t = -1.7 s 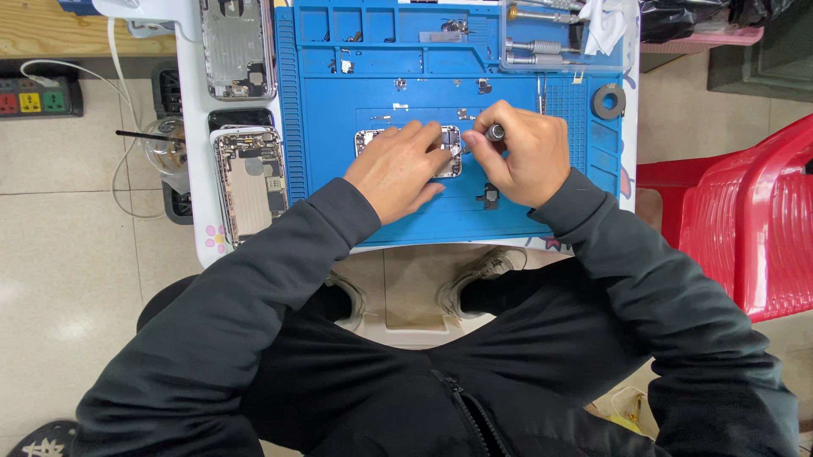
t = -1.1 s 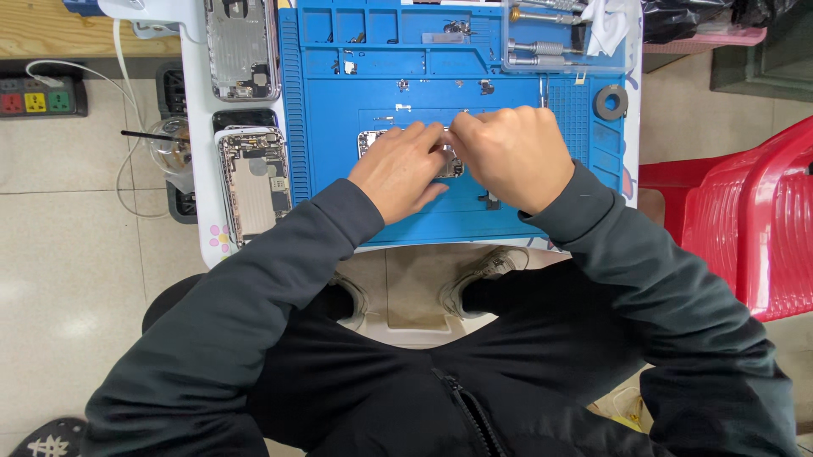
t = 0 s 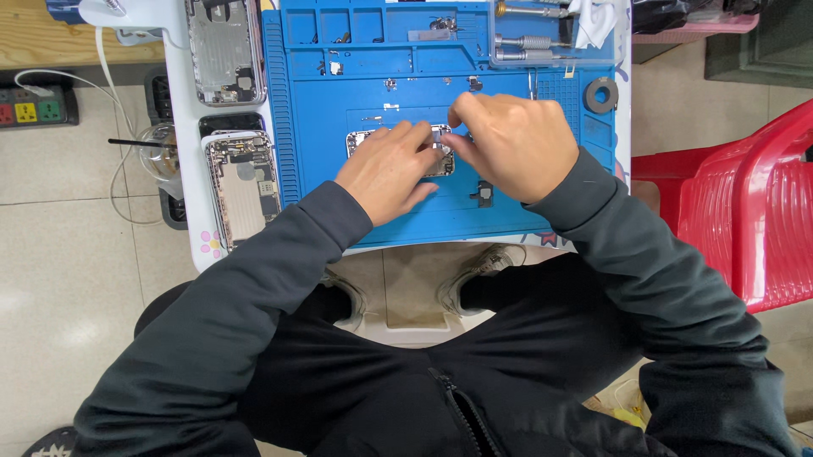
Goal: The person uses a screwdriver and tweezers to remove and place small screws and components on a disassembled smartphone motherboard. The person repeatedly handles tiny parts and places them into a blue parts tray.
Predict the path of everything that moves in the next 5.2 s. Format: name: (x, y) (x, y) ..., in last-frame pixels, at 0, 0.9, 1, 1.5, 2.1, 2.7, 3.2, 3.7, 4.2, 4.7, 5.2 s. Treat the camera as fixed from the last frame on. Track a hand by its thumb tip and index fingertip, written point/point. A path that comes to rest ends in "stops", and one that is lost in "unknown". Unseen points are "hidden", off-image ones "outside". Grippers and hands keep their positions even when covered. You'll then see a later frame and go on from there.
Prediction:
right hand: (456, 134)/(461, 125) (453, 132)/(446, 127) (456, 139)/(447, 133) (464, 136)/(453, 125) (455, 140)/(447, 125) (455, 137)/(456, 129) (457, 142)/(458, 127) (461, 144)/(465, 136) (464, 152)/(460, 148) (460, 148)/(461, 135) (458, 142)/(502, 154)

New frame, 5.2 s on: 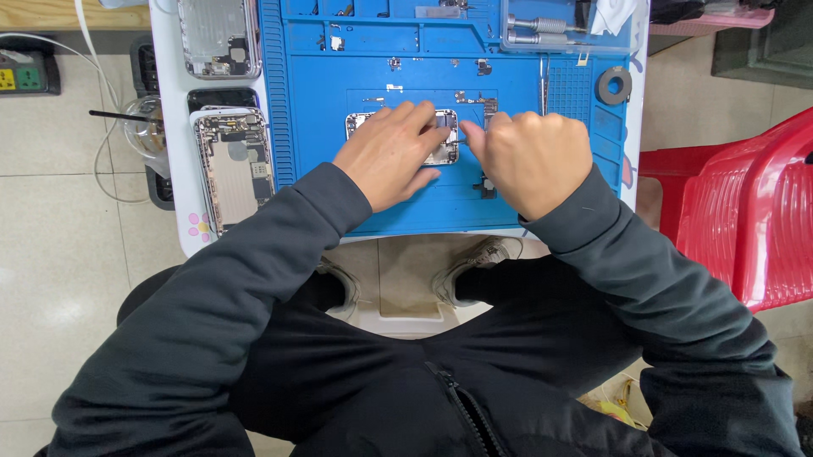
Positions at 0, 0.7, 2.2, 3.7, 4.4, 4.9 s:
right hand: (464, 128)/(510, 144) (482, 133)/(481, 124) (467, 130)/(461, 122) (466, 121)/(468, 116) (474, 125)/(463, 112) (472, 135)/(463, 112)

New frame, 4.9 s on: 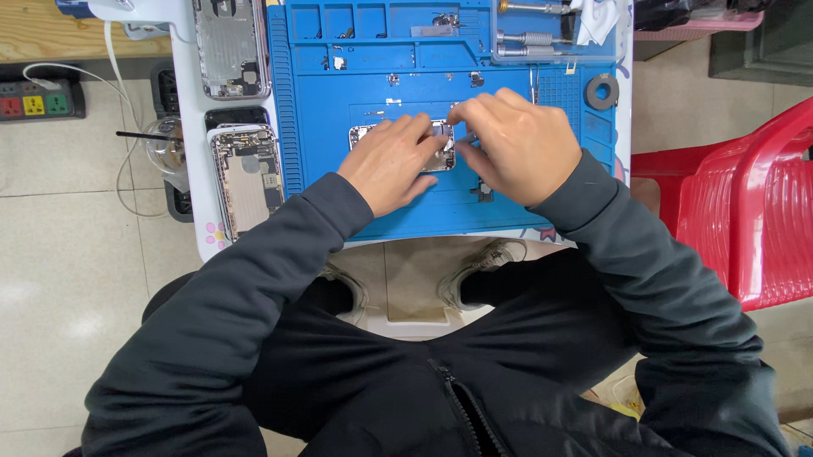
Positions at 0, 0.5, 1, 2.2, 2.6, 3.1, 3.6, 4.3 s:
left hand: (432, 177)/(438, 143) (433, 178)/(437, 144) (434, 179)/(436, 145) (432, 175)/(427, 152) stops
right hand: (465, 142)/(456, 122) (467, 138)/(471, 137) (466, 136)/(470, 138) (463, 134)/(462, 126) stops

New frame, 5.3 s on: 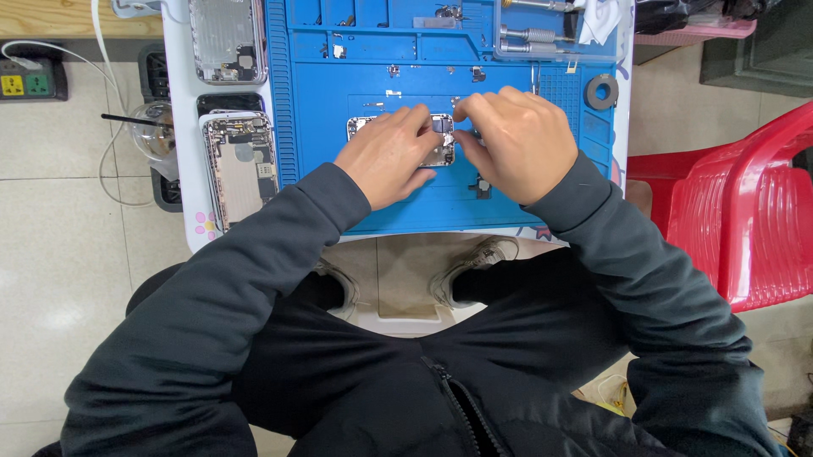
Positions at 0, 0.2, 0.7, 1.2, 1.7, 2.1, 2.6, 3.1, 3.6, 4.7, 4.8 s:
blue precision screwdriver: hidden hidden (497, 121) (532, 104) (523, 106) (522, 108) (521, 110) (522, 111) (592, 88) hidden hidden
left hand: (430, 169)/(425, 150) (430, 169)/(425, 150) (432, 169)/(432, 146) (451, 119)/(455, 122) (459, 120)/(463, 111) (458, 118)/(461, 115) (459, 116)/(460, 111) (460, 118)/(462, 114) (456, 113)/(455, 113) (458, 117)/(455, 129) (451, 122)/(460, 123)
right hand: (466, 129)/(462, 118) (467, 129)/(462, 117) (483, 116)/(490, 110) (531, 91)/(534, 93) (528, 97)/(528, 96) (526, 98)/(525, 98) (524, 97)/(524, 101) (525, 98)/(522, 103) (585, 91)/(583, 77) (570, 90)/(581, 94) (545, 97)/(554, 94)

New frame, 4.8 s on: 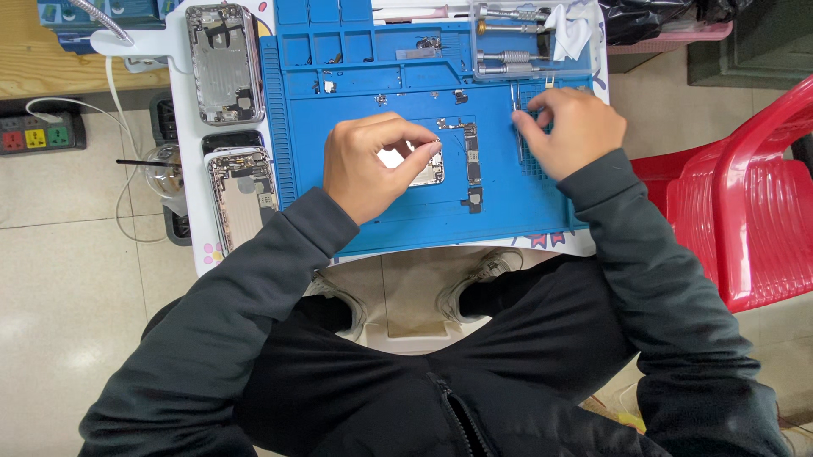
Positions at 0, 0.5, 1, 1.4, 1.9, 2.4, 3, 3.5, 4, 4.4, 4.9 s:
curved metal tweezers: (517, 123) (523, 127) (506, 115) (537, 99) (534, 114) (513, 132) (508, 138) (506, 138) (505, 137) stops
left hand: (429, 144)/(437, 144) (427, 146)/(437, 145) (428, 144)/(437, 145) (428, 144)/(437, 145) (430, 146)/(439, 145) (433, 154)/(441, 156) (435, 158)/(441, 160) (435, 160)/(441, 164) stops
right hand: (522, 112)/(531, 109) (526, 119)/(531, 124) (527, 105)/(508, 98) (526, 100)/(521, 94) (504, 122)/(503, 119) (484, 145)/(480, 143) (476, 151)/(471, 148) (478, 151)/(471, 152) stops

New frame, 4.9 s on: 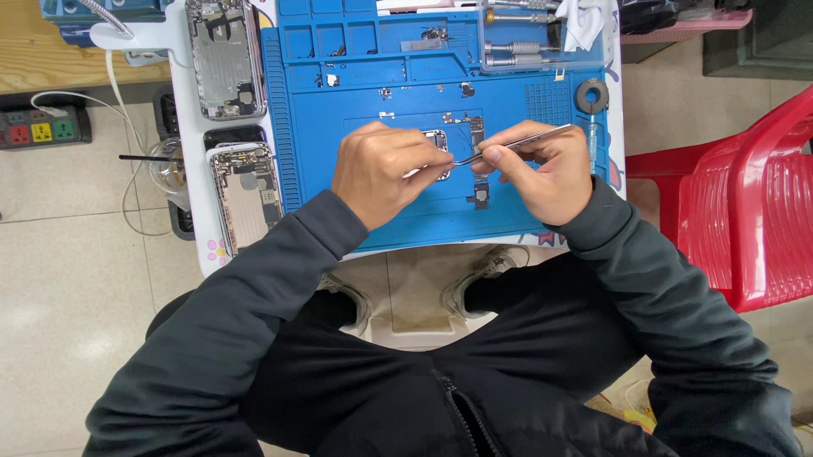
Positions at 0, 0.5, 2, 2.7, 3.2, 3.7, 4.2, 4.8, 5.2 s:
curved metal tweezers: (513, 145) (480, 193) (467, 203) (550, 104) (490, 128) (485, 126) (486, 124) (492, 122) (493, 128)
left hand: (446, 158)/(448, 164) (412, 170)/(416, 161) (412, 174)/(414, 166) (429, 161)/(430, 148) (427, 167)/(427, 160) (425, 170)/(427, 172) (425, 169)/(428, 171) (431, 166)/(428, 162) (437, 158)/(433, 154)
right hand: (487, 149)/(479, 153) (460, 190)/(451, 189) (445, 202)/(445, 199) (528, 98)/(523, 95) (475, 120)/(471, 135) (471, 115)/(469, 132) (474, 113)/(469, 130) (478, 110)/(471, 128) (480, 117)/(471, 135)

